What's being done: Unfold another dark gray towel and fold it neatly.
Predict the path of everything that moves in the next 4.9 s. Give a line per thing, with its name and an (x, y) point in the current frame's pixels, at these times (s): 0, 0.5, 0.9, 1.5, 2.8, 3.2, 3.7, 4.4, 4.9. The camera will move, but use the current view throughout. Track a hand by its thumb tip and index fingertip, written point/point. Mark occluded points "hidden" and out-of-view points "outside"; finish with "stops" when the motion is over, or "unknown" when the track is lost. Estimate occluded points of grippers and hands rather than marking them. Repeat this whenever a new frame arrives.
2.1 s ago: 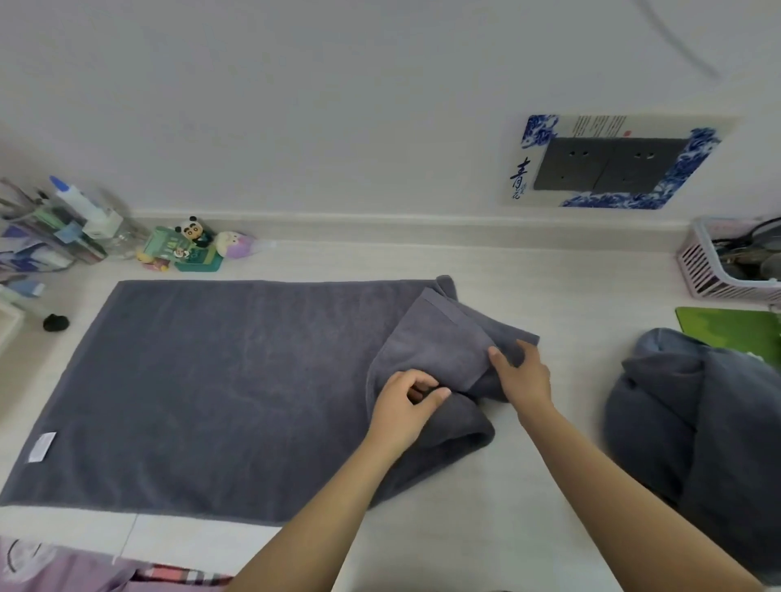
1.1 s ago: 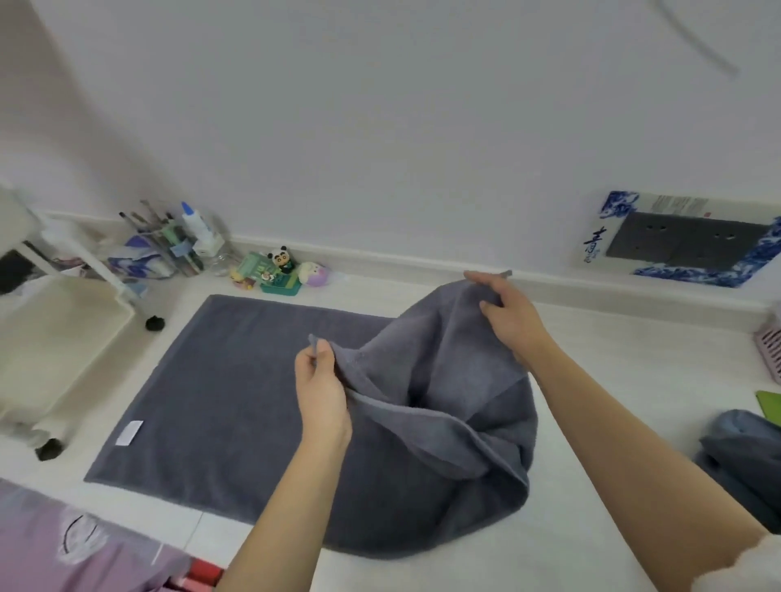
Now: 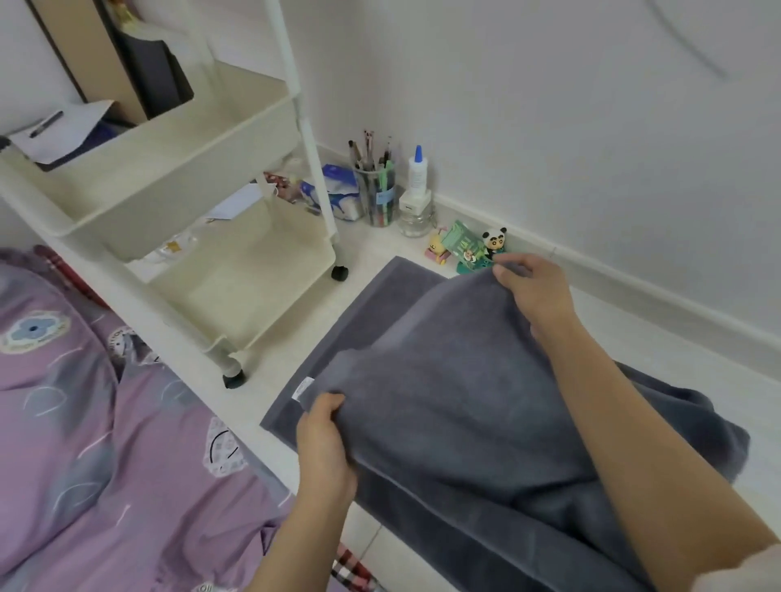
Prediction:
dark gray towel: (488, 421) (440, 409) (470, 424) (457, 405) (462, 414) (461, 402) (470, 407) (490, 428) (494, 454)
left hand: (347, 395)/(354, 389) (283, 418)/(295, 419) (306, 410)/(315, 416) (287, 411)/(300, 416) (377, 331)/(373, 316) (427, 273)/(421, 279) (427, 278)/(421, 269) (449, 306)/(442, 281) (515, 360)/(513, 326)
right hand: (497, 264)/(493, 254) (440, 300)/(450, 306) (500, 329)/(507, 325) (469, 287)/(470, 287) (464, 303)/(469, 297) (475, 288)/(477, 291) (497, 308)/(506, 295) (647, 435)/(672, 472) (686, 507)/(736, 529)

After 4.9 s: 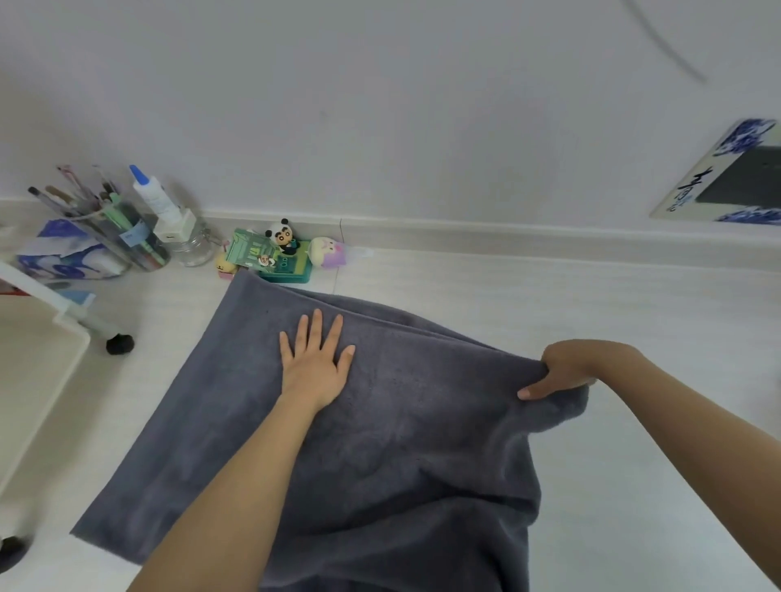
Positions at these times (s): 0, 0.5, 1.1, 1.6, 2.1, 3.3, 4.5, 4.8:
dark gray towel: (360, 446) (382, 443) (422, 450) (427, 427) (424, 424) (440, 440) (445, 430) (450, 436)
left hand: (348, 343)/(335, 311) (391, 345)/(373, 314) (460, 370)/(432, 329) (493, 418)/(477, 371) (485, 494)/(482, 453) (471, 524)/(452, 466) (286, 444)/(275, 423) (283, 437)/(240, 410)
right hand: (514, 397)/(550, 392) (549, 354)/(583, 369) (543, 388)/(539, 352) (567, 411)/(561, 372) (620, 553)/(622, 530) (677, 557)/(705, 539) (471, 493)/(484, 459) (441, 484)/(450, 451)

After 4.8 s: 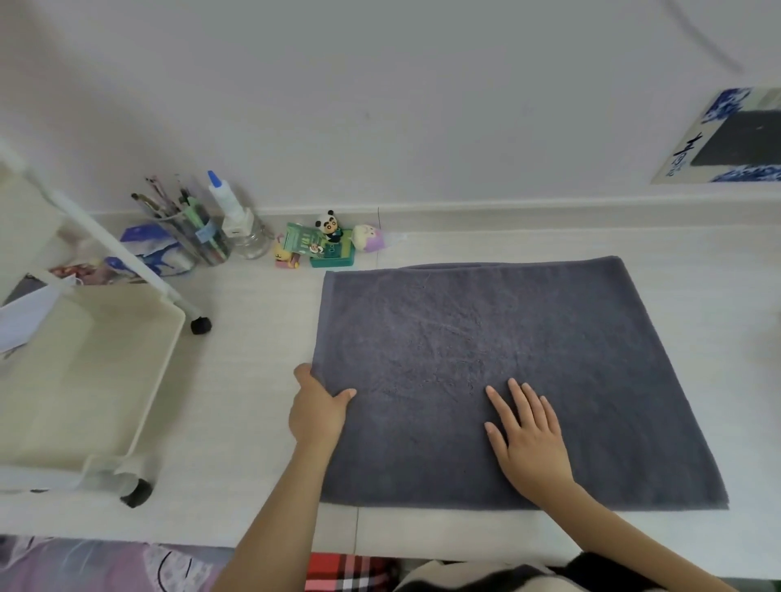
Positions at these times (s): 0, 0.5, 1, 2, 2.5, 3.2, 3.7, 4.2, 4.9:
dark gray towel: (494, 378) (528, 350) (560, 358) (620, 389) (610, 376) (602, 367) (604, 359) (610, 360) (607, 410)
left hand: (353, 387)/(313, 368) (403, 414)/(395, 426) (431, 397)/(442, 408) (555, 351)/(537, 337) (510, 325)/(498, 319) (521, 309)/(503, 293) (542, 354)/(528, 321) (517, 424)/(532, 401) (546, 453)/(541, 449)
right hand: (491, 415)/(494, 393) (552, 359)/(546, 333) (448, 445)/(465, 452) (696, 419)/(698, 436) (744, 438)/(753, 442) (732, 419)/(755, 405) (698, 406)/(693, 373) (669, 493)/(657, 474) (717, 493)/(728, 498)

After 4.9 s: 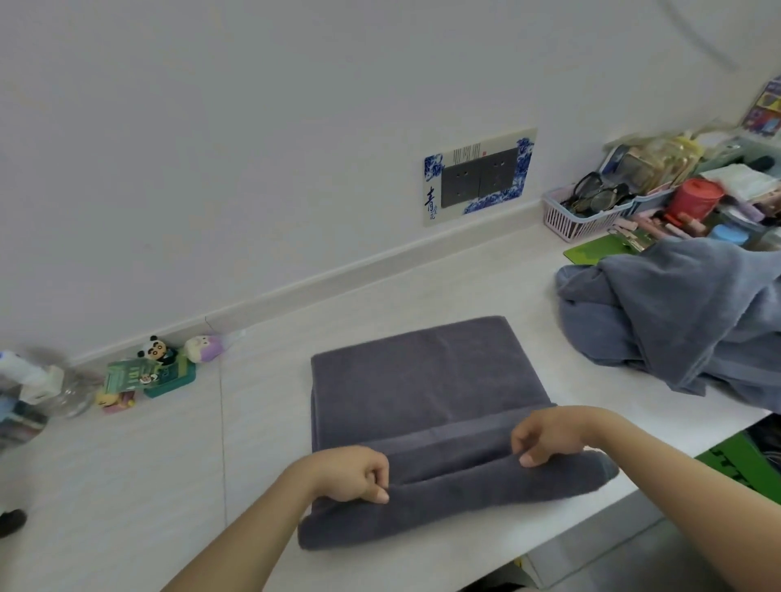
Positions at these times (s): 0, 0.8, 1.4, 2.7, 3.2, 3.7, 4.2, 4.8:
dark gray towel: (433, 427) (430, 396) (423, 391) (416, 421) (423, 414) (444, 397) (454, 385) (459, 394)
left hand: (388, 494)/(383, 492) (373, 349)/(359, 350) (365, 337)/(352, 349) (379, 416)/(363, 399) (335, 430)/(311, 445) (419, 344)/(371, 319) (502, 342)/(455, 319) (454, 366)/(436, 342)
right hand: (522, 463)/(524, 464) (451, 330)/(459, 327) (448, 320)/(457, 322) (422, 391)/(418, 373) (399, 384)/(394, 365) (462, 335)/(442, 341) (506, 320)/(484, 346) (490, 349)/(481, 329)

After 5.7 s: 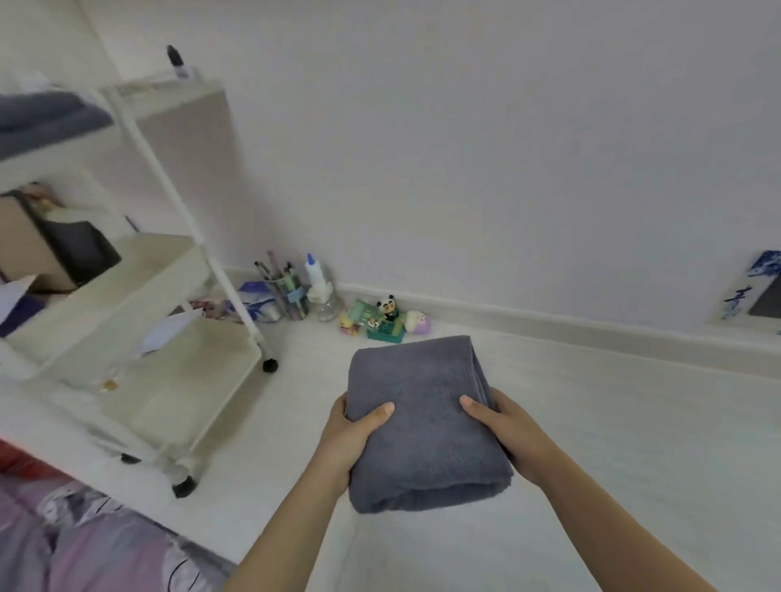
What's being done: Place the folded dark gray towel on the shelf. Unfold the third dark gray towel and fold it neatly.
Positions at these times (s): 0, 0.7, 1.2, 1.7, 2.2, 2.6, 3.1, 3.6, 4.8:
dark gray towel: (425, 421) (213, 295) (114, 261) (104, 290) (98, 291) (98, 291) hidden hidden hidden
dark gray towel: outside outside outside outside outside outside outside outside (596, 461)
left hand: (396, 402)/(374, 389) (82, 284)/(33, 265) (14, 247)/outside (52, 293)/outside (136, 265)/(122, 236) (446, 328)/(463, 319) outside outside (527, 322)/(539, 342)
right hand: (458, 396)/(458, 388) (199, 253)/(195, 238) (128, 215)/(108, 193) (115, 259)/(126, 252) (188, 245)/(189, 223) (480, 330)/(486, 307) outside outside (677, 365)/(643, 349)

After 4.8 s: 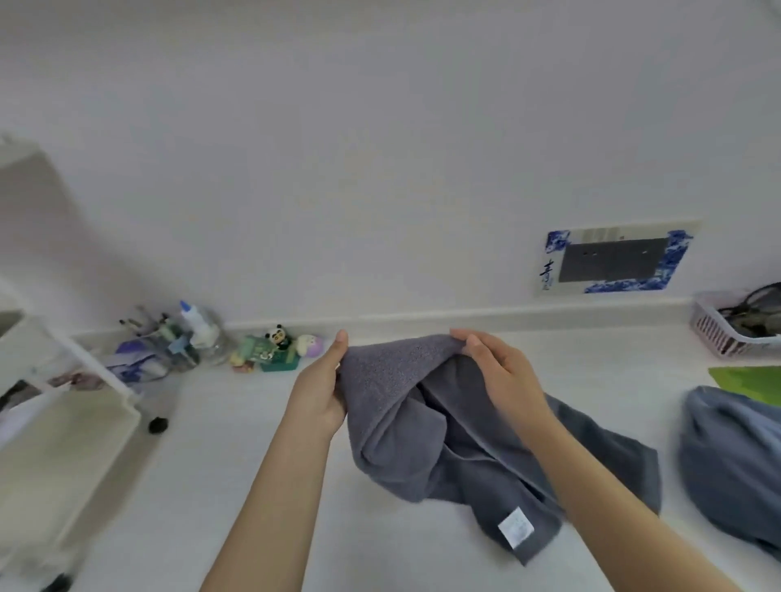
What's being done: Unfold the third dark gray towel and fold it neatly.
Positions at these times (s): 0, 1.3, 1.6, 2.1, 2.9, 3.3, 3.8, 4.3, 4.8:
dark gray towel: (464, 433) (382, 410) (418, 427) (423, 461) (406, 478) (429, 435) (438, 433) (489, 460) (433, 459)
left hand: (353, 329)/(365, 345) (308, 317)/(304, 336) (351, 328)/(345, 336) (371, 461)/(355, 449) (311, 432)/(308, 446) (351, 334)/(347, 321) (378, 427)/(372, 414) (360, 492)/(339, 464) (283, 379)/(276, 382)
right hand: (468, 339)/(446, 332) (488, 317)/(491, 337) (476, 327)/(475, 333) (439, 460)/(435, 439) (479, 424)/(484, 439) (500, 350)/(502, 339) (474, 434)/(470, 433) (414, 471)/(419, 439) (414, 460)/(427, 434)

